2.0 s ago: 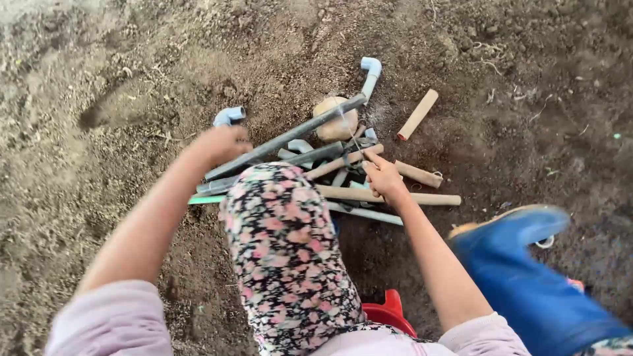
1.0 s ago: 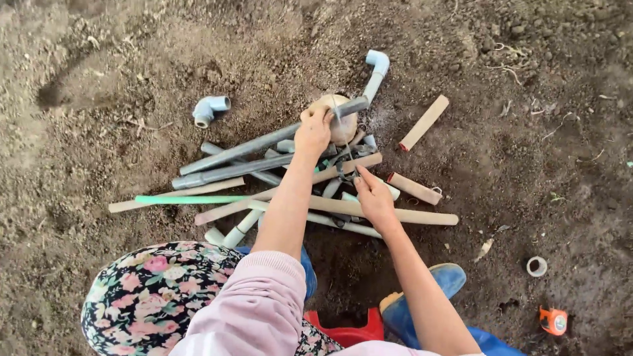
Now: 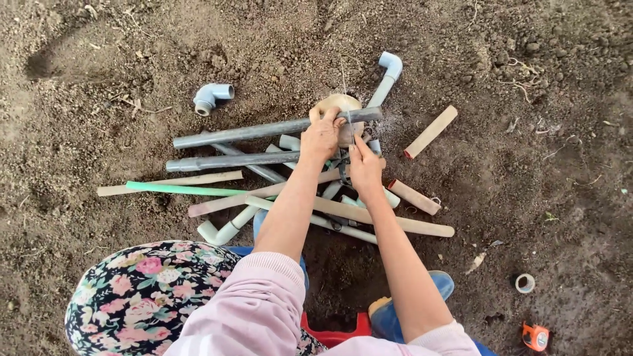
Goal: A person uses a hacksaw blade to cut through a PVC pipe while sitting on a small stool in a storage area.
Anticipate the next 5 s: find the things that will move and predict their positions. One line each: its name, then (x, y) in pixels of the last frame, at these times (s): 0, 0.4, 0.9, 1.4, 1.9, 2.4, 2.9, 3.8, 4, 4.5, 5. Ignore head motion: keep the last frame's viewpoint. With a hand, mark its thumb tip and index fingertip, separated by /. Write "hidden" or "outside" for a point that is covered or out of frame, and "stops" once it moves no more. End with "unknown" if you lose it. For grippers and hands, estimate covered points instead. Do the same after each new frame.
hacksaw blade: (348, 105) (351, 142) (346, 116) (345, 109) (349, 148) (343, 100) (351, 149) (349, 149) (349, 142) (345, 118) (345, 120)
right hand: (353, 144)/(356, 133) (359, 183)/(361, 171) (351, 161)/(354, 146) (353, 153)/(356, 141) (355, 189)/(356, 172) (349, 141)/(354, 129) (359, 200)/(361, 182) (358, 198)/(360, 180) (355, 187)/(357, 172) (351, 165)/(353, 150) (355, 166)/(355, 150)

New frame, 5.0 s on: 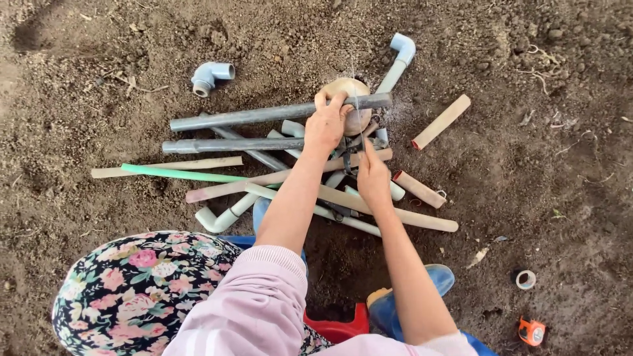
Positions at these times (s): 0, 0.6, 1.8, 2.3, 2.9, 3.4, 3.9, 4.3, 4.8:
hacksaw blade: (357, 105) (361, 126) (353, 83) (357, 85) (357, 114) (358, 137) (352, 82) (359, 134) (357, 141)
right hand: (365, 155)/(365, 138) (367, 177)/(367, 158) (360, 133)/(363, 119) (365, 137)/(365, 128) (367, 164)/(368, 150) (364, 185)/(365, 168) (358, 130)/(362, 117) (365, 181)/(367, 166) (362, 189)/(366, 173)

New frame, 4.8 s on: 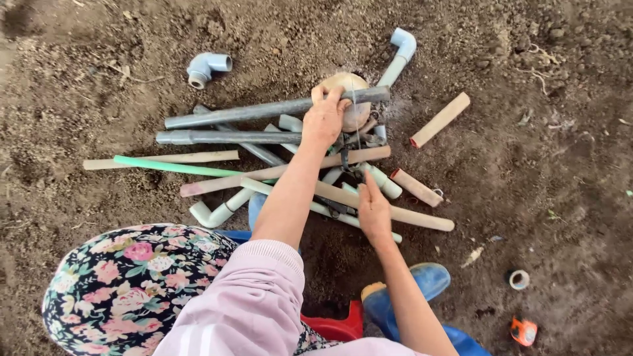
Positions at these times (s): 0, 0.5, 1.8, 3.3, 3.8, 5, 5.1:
hacksaw blade: (358, 136) (351, 68) (355, 89) (359, 120) (357, 87) (361, 140) (361, 143)
right hand: (361, 185)/(366, 169) (358, 129)/(362, 115) (357, 137)/(361, 121) (368, 172)/(371, 155) (355, 136)/(360, 122) (365, 193)/(368, 174) (366, 196)/(369, 179)

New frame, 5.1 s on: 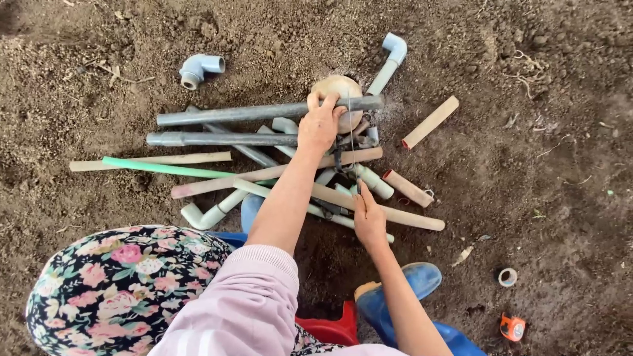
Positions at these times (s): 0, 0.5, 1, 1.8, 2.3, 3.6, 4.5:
hacksaw blade: (352, 144) (348, 86) (351, 144) (349, 118) (348, 111) (349, 148) (349, 121)
right hand: (359, 197)/(361, 180) (348, 133)/(354, 120) (354, 195)/(357, 179) (352, 166)/(354, 150) (354, 162)/(356, 147) (350, 199)/(353, 183) (351, 168)/(354, 154)

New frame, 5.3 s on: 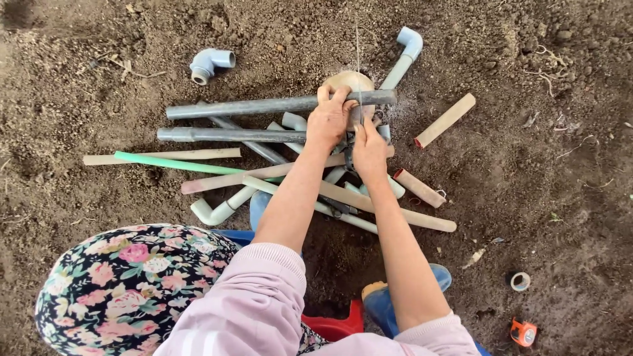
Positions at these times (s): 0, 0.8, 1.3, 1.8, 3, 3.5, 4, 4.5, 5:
hacksaw blade: (358, 73) (359, 72) (363, 138) (359, 77) (358, 70) (363, 149) (358, 71) (363, 150) (358, 70)
right hand: (359, 123)/(366, 112) (361, 126)/(366, 114) (363, 186)/(368, 171) (360, 126)/(366, 117) (359, 125)/(366, 114) (365, 201)/(369, 185) (360, 123)/(366, 113) (365, 204)/(370, 186) (359, 123)/(366, 113)

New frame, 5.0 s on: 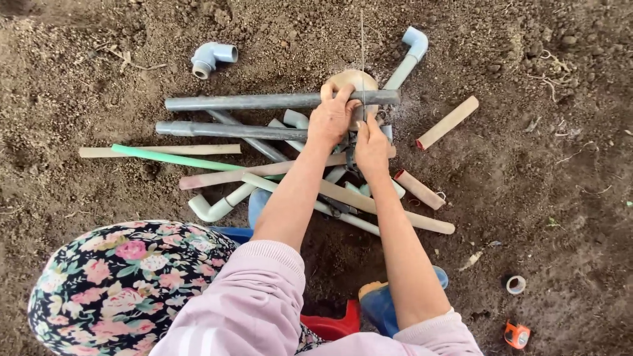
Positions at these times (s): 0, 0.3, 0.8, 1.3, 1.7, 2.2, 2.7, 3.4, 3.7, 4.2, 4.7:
hacksaw blade: (363, 68) (365, 120) (364, 91) (364, 120) (364, 126) (364, 86) (363, 140) (363, 76) (366, 134) (364, 90) (366, 123)
right hand: (363, 122)/(370, 112) (363, 173)/(370, 160) (365, 143)/(369, 130) (362, 172)/(366, 158) (364, 176)/(370, 164) (362, 139)/(369, 126) (361, 193)/(366, 176) (361, 133)/(369, 116) (365, 186)/(372, 170) (369, 146)/(371, 133) (368, 177)/(371, 160)

